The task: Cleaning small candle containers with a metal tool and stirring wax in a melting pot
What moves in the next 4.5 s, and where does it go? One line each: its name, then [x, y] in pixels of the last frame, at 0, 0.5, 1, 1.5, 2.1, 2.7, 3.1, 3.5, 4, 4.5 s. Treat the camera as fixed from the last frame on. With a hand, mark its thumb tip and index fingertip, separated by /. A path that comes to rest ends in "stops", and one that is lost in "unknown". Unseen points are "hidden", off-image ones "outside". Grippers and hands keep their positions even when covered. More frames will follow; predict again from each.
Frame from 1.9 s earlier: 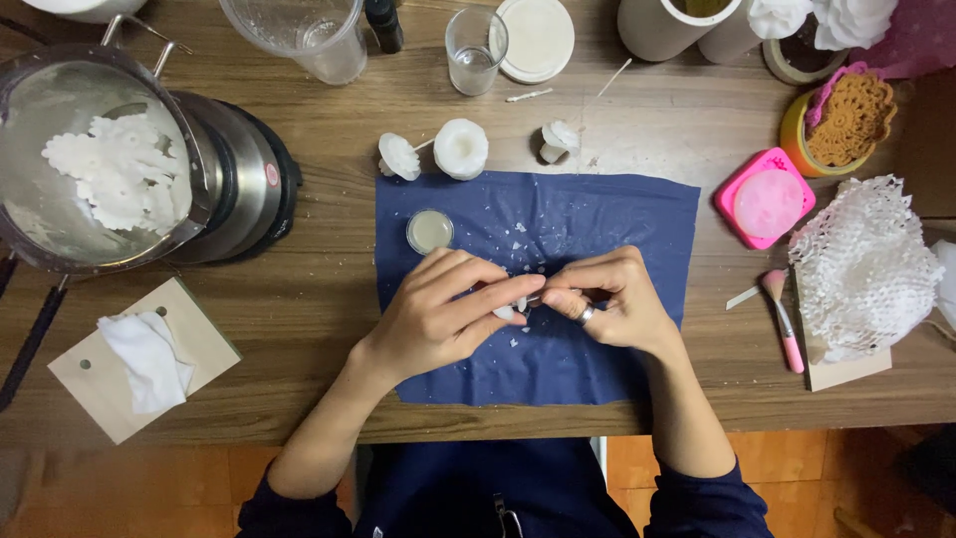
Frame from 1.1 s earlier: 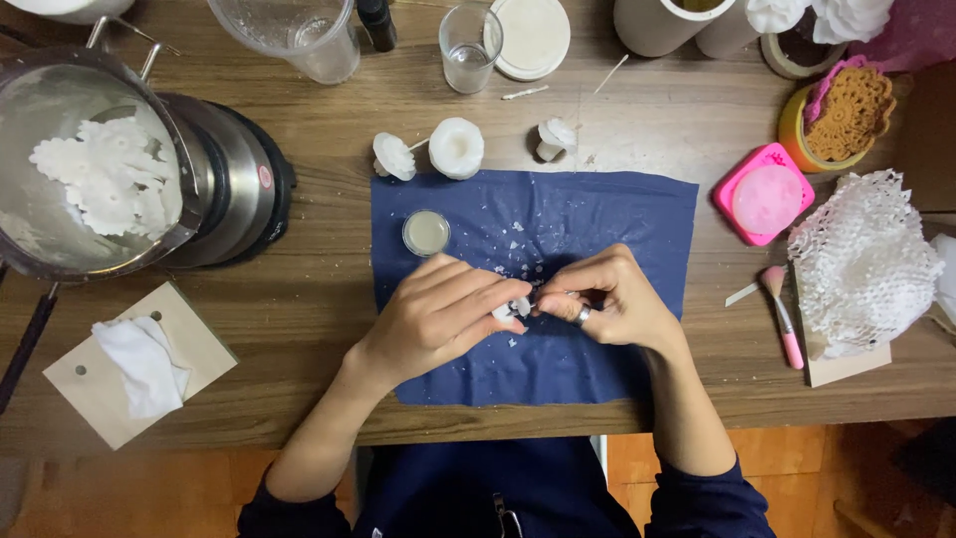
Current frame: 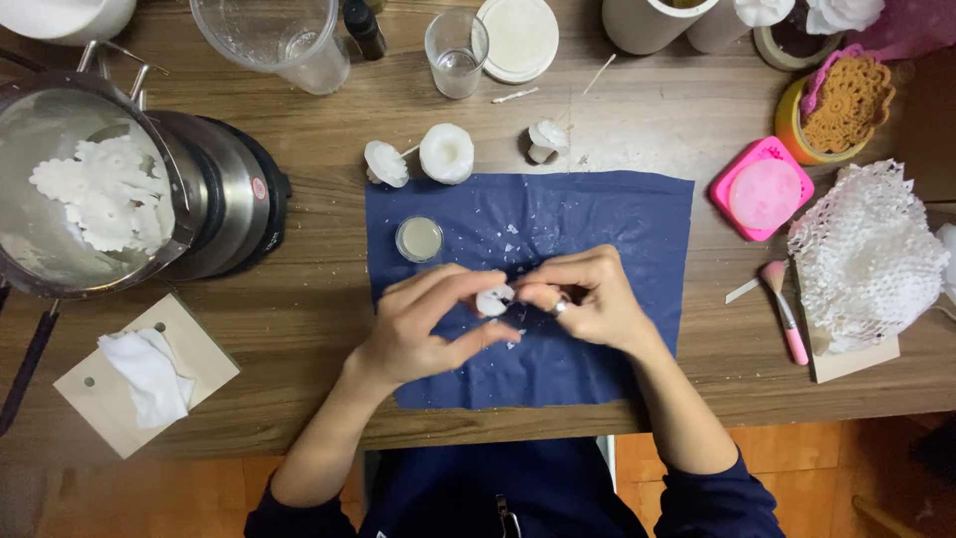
small white wax candle piece: [493, 300] [496, 329] [491, 293] [477, 276] [488, 280] [496, 286] [492, 286] [492, 278] [490, 289] [495, 294]
thin metal scraping tool: [523, 300] [558, 302] [523, 285] [564, 285] [552, 281] [586, 290] [577, 282] stops
left hand: [519, 325]/[505, 276] [507, 349]/[527, 304] [513, 307]/[504, 265] [502, 285]/[480, 247] [514, 285]/[503, 253] [489, 277]/[520, 272] [492, 285]/[516, 271] [497, 273]/[511, 259] [493, 278]/[506, 268] [496, 279]/[508, 273]
right hand: [515, 284]/[518, 302] [520, 307]/[553, 325] [522, 282]/[522, 288] [516, 277]/[517, 272] [552, 285]/[552, 270] [535, 311]/[610, 298] [531, 300]/[586, 294] [535, 286]/[565, 283] [531, 292]/[557, 291] [531, 289]/[556, 288]

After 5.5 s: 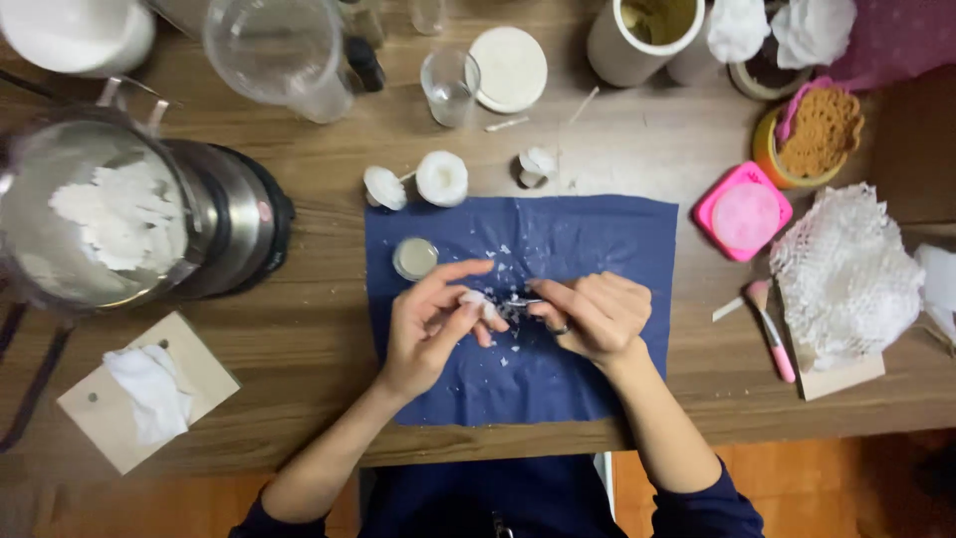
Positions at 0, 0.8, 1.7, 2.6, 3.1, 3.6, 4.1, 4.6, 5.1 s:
small white wax candle piece: [476, 305] [481, 292] [481, 276] [484, 282] [474, 284] [487, 282] [477, 276] [487, 278] [486, 285]
thin metal scraping tool: [538, 302] [574, 291] [561, 296] [566, 296] [557, 300] [563, 300] [554, 303] [558, 306] [566, 303]
left hand: [478, 304]/[489, 270] [487, 296]/[492, 276] [484, 283]/[494, 256] [494, 286]/[499, 259] [490, 293]/[470, 262] [490, 296]/[486, 271] [491, 293]/[465, 269] [494, 292]/[485, 255] [495, 286]/[499, 267]
right hand: [537, 304]/[535, 288] [522, 301]/[529, 300] [504, 289]/[498, 264] [506, 288]/[498, 283] [511, 297]/[494, 268] [509, 291]/[490, 259] [509, 293]/[500, 266] stops

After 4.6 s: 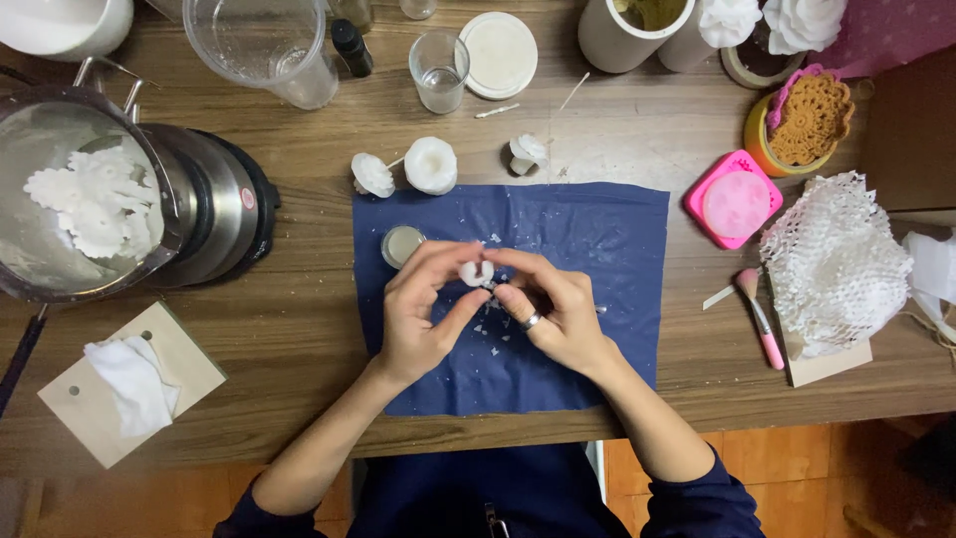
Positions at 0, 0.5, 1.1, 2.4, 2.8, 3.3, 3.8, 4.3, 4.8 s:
small white wax candle piece: [476, 272] [476, 279] [477, 283] [483, 287] [479, 283] [482, 286] [483, 288] [484, 295] [478, 295]
left hand: [484, 287]/[474, 249] [485, 281]/[489, 261] [484, 280]/[489, 265] [490, 295]/[484, 268] [489, 289]/[480, 261] [493, 292]/[493, 254] [487, 294]/[500, 251] [499, 305]/[504, 251] [496, 303]/[494, 267]
right hand: [499, 286]/[488, 256] [498, 285]/[487, 263] [497, 287]/[486, 276] [508, 284]/[483, 268] [495, 291]/[474, 265] [499, 296]/[480, 276] [501, 309]/[487, 294] [504, 305]/[490, 300] [494, 305]/[473, 293]

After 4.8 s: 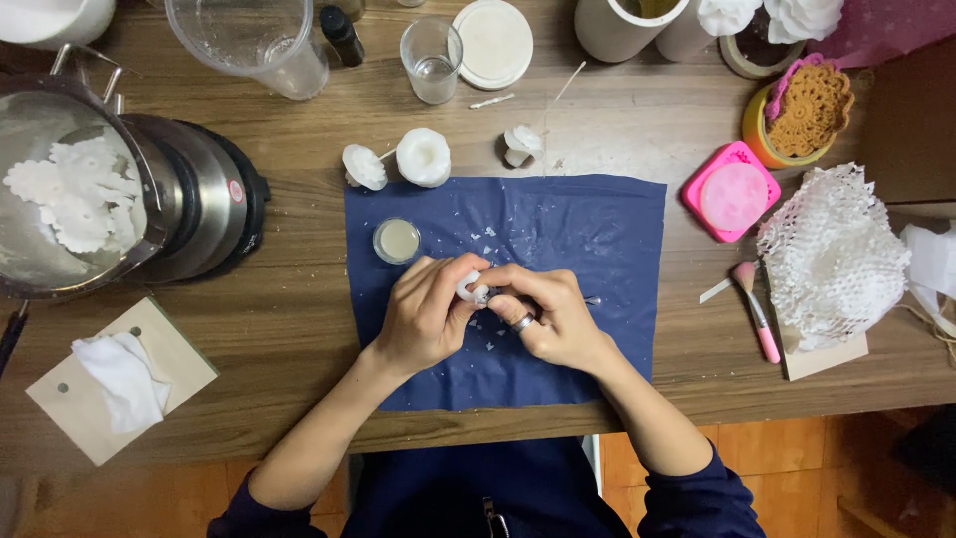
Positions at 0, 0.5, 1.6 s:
left hand: [491, 296]/[488, 260] [487, 295]/[484, 264] [474, 277]/[467, 272]

